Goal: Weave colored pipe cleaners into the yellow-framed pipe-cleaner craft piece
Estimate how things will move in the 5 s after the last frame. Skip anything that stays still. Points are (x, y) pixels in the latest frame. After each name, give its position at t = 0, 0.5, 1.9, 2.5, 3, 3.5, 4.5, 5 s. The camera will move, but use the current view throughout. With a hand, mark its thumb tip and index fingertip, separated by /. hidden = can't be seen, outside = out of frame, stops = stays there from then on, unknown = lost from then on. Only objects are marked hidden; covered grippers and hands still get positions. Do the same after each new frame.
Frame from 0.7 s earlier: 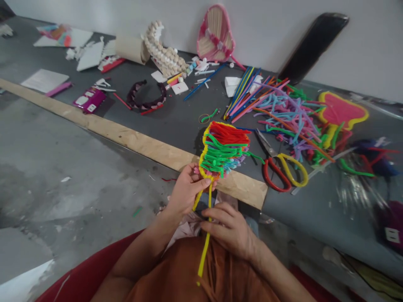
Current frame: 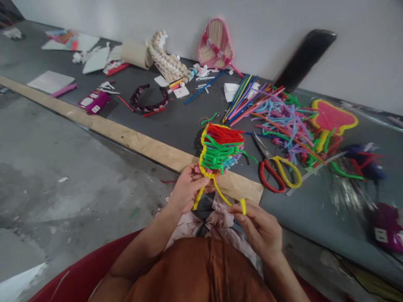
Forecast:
yellow-framed multicolored pipe-cleaner craft piece: (220, 151) (221, 150) (223, 148) (217, 144) (220, 145) (221, 145) (215, 145) (205, 134)
left hand: (214, 177)/(203, 169) (215, 176)/(202, 167) (212, 183)/(196, 174) (205, 173)/(200, 173) (212, 176)/(204, 175) (216, 184)/(209, 180) (214, 175)/(204, 168) (210, 170)/(197, 164)
right hand: (236, 214)/(229, 213) (239, 218)/(232, 217) (220, 181)/(214, 193) (222, 182)/(214, 178) (216, 176)/(209, 172) (220, 180)/(210, 176) (223, 193)/(216, 184) (230, 199)/(227, 204)

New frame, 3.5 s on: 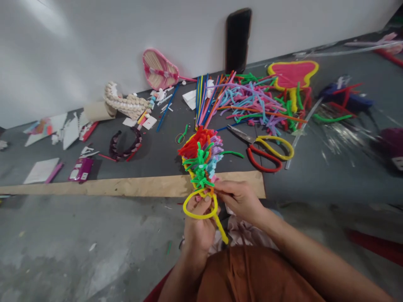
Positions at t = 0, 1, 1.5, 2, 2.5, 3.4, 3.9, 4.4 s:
yellow-framed multicolored pipe-cleaner craft piece: (201, 157) (195, 161) (180, 158) (193, 154) (189, 159) (197, 160) (184, 156) (188, 156)
left hand: (212, 198)/(207, 195) (206, 190)/(197, 186) (201, 187)/(189, 185) (211, 190)/(196, 187) (195, 187)/(191, 185) (207, 188)/(198, 184) (192, 187)/(187, 183) (190, 187)/(186, 182)
right hand: (216, 190)/(205, 192) (224, 203)/(210, 200) (226, 212)/(225, 218) (215, 188)/(224, 205) (216, 183)/(211, 183) (211, 183)/(212, 187) (237, 186)/(235, 187) (261, 187)/(259, 188)

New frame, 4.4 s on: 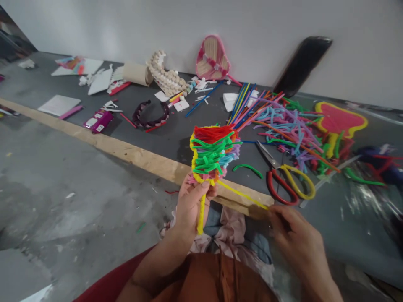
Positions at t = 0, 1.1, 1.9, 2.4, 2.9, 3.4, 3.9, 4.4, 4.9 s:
yellow-framed multicolored pipe-cleaner craft piece: (213, 152) (218, 159) (225, 156) (224, 154) (225, 153) (221, 153) (219, 157) (220, 155) (218, 154)
left hand: (209, 182)/(203, 175) (222, 191)/(210, 183) (223, 190)/(232, 185) (224, 186)/(237, 176) (233, 173)/(228, 156) (227, 163)/(224, 156) (219, 183)/(214, 169) (220, 171)/(220, 162) (218, 163)/(219, 157)
right hand: (272, 211)/(267, 211) (238, 192)/(226, 190) (227, 194)/(224, 192) (225, 195)/(223, 194) (223, 194)/(221, 193) (222, 194)/(220, 192) (224, 197)/(221, 188) (224, 199)/(219, 191) (223, 199)/(219, 193)

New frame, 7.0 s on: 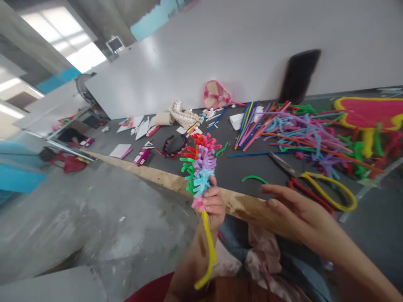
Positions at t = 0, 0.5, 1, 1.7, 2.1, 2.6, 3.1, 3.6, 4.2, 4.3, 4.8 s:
yellow-framed multicolored pipe-cleaner craft piece: (201, 165) (206, 164) (210, 164) (226, 168) (222, 168) (209, 163) (204, 156) (252, 211) (273, 222) (272, 221) (255, 198)
scissors with red and yellow handles: (303, 185) (307, 184) (303, 181) (314, 182) (301, 179) (300, 178) (345, 177) (334, 187) (305, 173) (304, 172) (314, 155)
left hand: (208, 185)/(214, 183) (216, 188)/(216, 183) (222, 187)/(217, 178) (237, 199)/(231, 181) (224, 179)/(222, 177) (217, 174)/(215, 167) (216, 168)/(212, 162) (227, 190)/(216, 183) (243, 207)/(246, 198) (246, 208)/(251, 200) unknown
right hand: (270, 201)/(260, 190) (299, 196)/(292, 185) (306, 188)/(305, 177) (243, 176)/(246, 159) (299, 175)/(294, 166) (306, 185)/(304, 172) (327, 189)/(323, 158) (328, 185)/(305, 172) (282, 190)/(274, 169) (282, 189)/(275, 169) (292, 165)/(285, 156)

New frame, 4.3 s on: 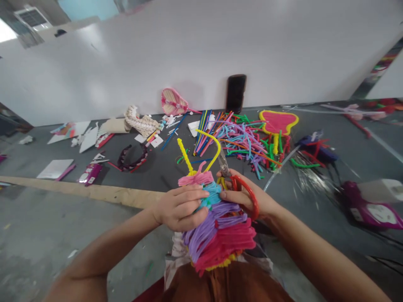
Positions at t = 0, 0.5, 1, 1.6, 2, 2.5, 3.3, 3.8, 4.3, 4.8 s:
yellow-framed multicolored pipe-cleaner craft piece: (216, 222) (204, 205) (162, 152) (161, 152) (164, 153) (166, 156) (171, 152) (173, 151) (171, 152) (175, 152)
scissors with red and yellow handles: (232, 180) (236, 166) (221, 198) (213, 190) (213, 191) (212, 191) (216, 190) stops
right hand: (220, 195)/(219, 176) (226, 175)/(225, 165) (209, 202)/(204, 190) (208, 195)/(203, 186) (208, 195)/(203, 184) (207, 195)/(204, 181) (210, 194)/(208, 182) (213, 194)/(210, 180) (215, 195)/(212, 183) (212, 195)/(213, 182)

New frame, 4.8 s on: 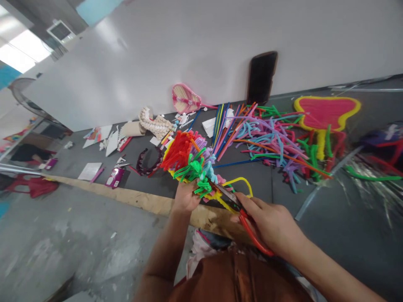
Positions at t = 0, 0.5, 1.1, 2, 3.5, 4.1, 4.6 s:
yellow-framed multicolored pipe-cleaner craft piece: (190, 161) (191, 161) (183, 161) (196, 159) (212, 160) (192, 163) (189, 161)
scissors with red and yellow handles: (241, 211) (243, 209) (268, 206) (248, 179) (240, 178) (266, 188) (238, 180)
left hand: (205, 178)/(198, 170) (206, 178)/(200, 165) (195, 172)/(191, 162) (210, 187)/(204, 160) (227, 189)/(214, 173) (204, 183)/(197, 170) (208, 185)/(193, 169)
right hand: (234, 214)/(234, 195) (238, 210)/(238, 195) (251, 207)/(250, 196) (227, 188)/(233, 174) (231, 187)/(232, 171) (259, 194)/(265, 180) (222, 187)/(228, 172)

